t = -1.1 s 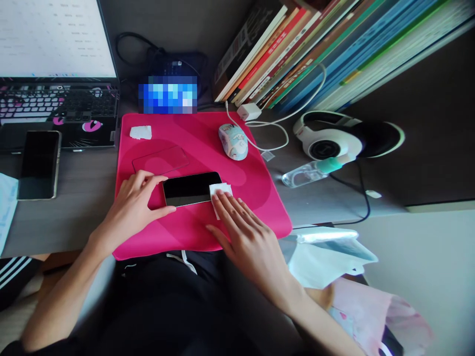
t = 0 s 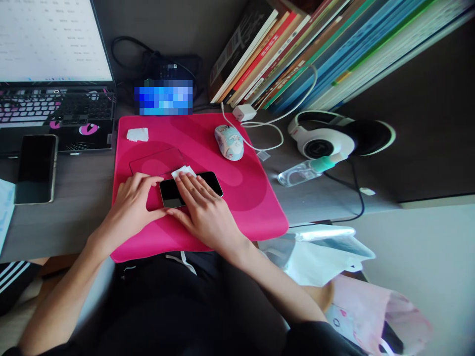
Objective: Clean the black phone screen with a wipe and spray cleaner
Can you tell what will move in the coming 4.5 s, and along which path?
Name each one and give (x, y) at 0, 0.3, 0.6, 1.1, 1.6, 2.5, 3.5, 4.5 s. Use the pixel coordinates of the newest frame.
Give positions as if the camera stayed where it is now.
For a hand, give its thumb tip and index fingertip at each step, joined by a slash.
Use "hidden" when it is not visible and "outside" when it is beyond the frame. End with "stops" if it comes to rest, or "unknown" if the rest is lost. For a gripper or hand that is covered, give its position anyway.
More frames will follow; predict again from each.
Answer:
white folded wipe: (183, 175) (171, 179) (164, 182) (167, 195) (197, 190) (196, 173) (174, 195) (209, 174)
right hand: (168, 210)/(175, 178) (157, 217)/(164, 183) (156, 224)/(157, 190) (170, 233)/(160, 203) (200, 218)/(191, 197) (184, 201)/(187, 172) (176, 225)/(167, 203) (204, 197)/(203, 175)

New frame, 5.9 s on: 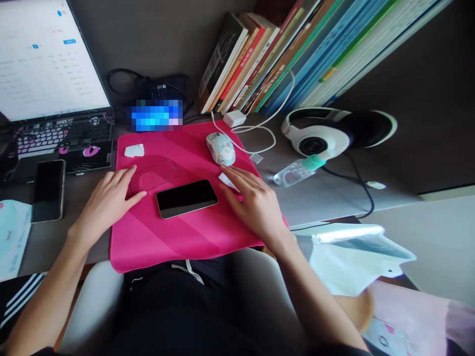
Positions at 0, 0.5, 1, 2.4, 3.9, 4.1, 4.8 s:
white folded wipe: (228, 181) (223, 178) (239, 178) stops
clear glass screen protector: (154, 175) (154, 175) (180, 186) (188, 197) stops
left hand: (143, 192)/(137, 166) (141, 187)/(147, 169) (148, 198)/(153, 196) (170, 219)/(163, 193) (168, 219)/(161, 195) stops
right hand: (224, 185)/(219, 168) (221, 184)/(215, 167) (201, 206)/(216, 156) (203, 207)/(197, 175) stops

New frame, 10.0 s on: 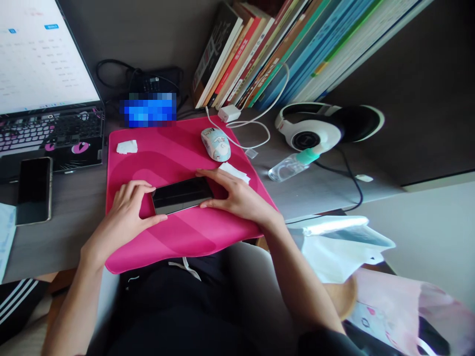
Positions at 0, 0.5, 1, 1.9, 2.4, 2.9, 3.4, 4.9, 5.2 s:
white folded wipe: (235, 173) (235, 173) (235, 173) (219, 170) (202, 182) (204, 190) (192, 176) (162, 202) (150, 191)
left hand: (163, 215)/(154, 191) (161, 213)/(156, 190) (158, 209)/(155, 191) (165, 217)/(157, 190) (165, 216)/(158, 191) (167, 214)/(158, 190) (168, 215)/(158, 192) (156, 214)/(151, 197) (151, 212)/(150, 192)
right hand: (200, 204)/(195, 171) (199, 203)/(191, 173) (198, 205)/(191, 173) (234, 182)/(214, 172) (197, 206)/(190, 185) (199, 214)/(190, 194) (188, 204)/(185, 180) (157, 238)/(154, 209) (146, 225)/(143, 200)

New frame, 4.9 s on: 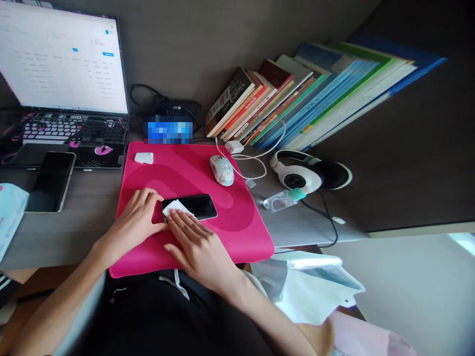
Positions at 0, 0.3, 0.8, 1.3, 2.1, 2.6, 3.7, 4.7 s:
white folded wipe: (177, 210) (168, 198) (177, 212) (204, 192) (208, 193) (216, 212) (205, 198) (168, 199)
left hand: (164, 221)/(164, 204) (160, 218)/(163, 199) (166, 222)/(167, 200) (172, 225)/(167, 202) (173, 224)/(168, 202) (174, 223)/(169, 200) (174, 224)/(168, 201) (164, 219)/(164, 201)
right hand: (167, 243)/(166, 216) (159, 229)/(158, 205) (179, 237)/(169, 222) (197, 217)/(196, 195) (204, 217)/(199, 194) (231, 228)/(209, 218) (196, 225)/(194, 202) (157, 231)/(158, 205)

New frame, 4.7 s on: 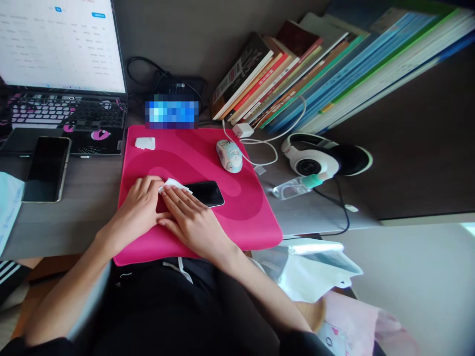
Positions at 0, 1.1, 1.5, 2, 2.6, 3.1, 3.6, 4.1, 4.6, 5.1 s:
white folded wipe: (171, 187) (242, 187) (242, 187) (242, 187) (242, 187) (227, 185) (209, 193) (210, 203) (201, 183) (192, 187)
left hand: (167, 208)/(167, 189) (176, 208)/(175, 180) (177, 205)/(185, 190) (178, 208)/(184, 191) (175, 206)/(183, 190) (176, 209)/(183, 192) (180, 213)/(184, 191) stops
right hand: (160, 220)/(160, 194) (205, 199)/(201, 178) (197, 207)/(194, 183) (197, 206)/(193, 183) (217, 202)/(214, 173) (245, 195)/(230, 184) (214, 214)/(204, 193) (206, 227)/(205, 204) (189, 216)/(197, 186) (182, 219)/(187, 189)

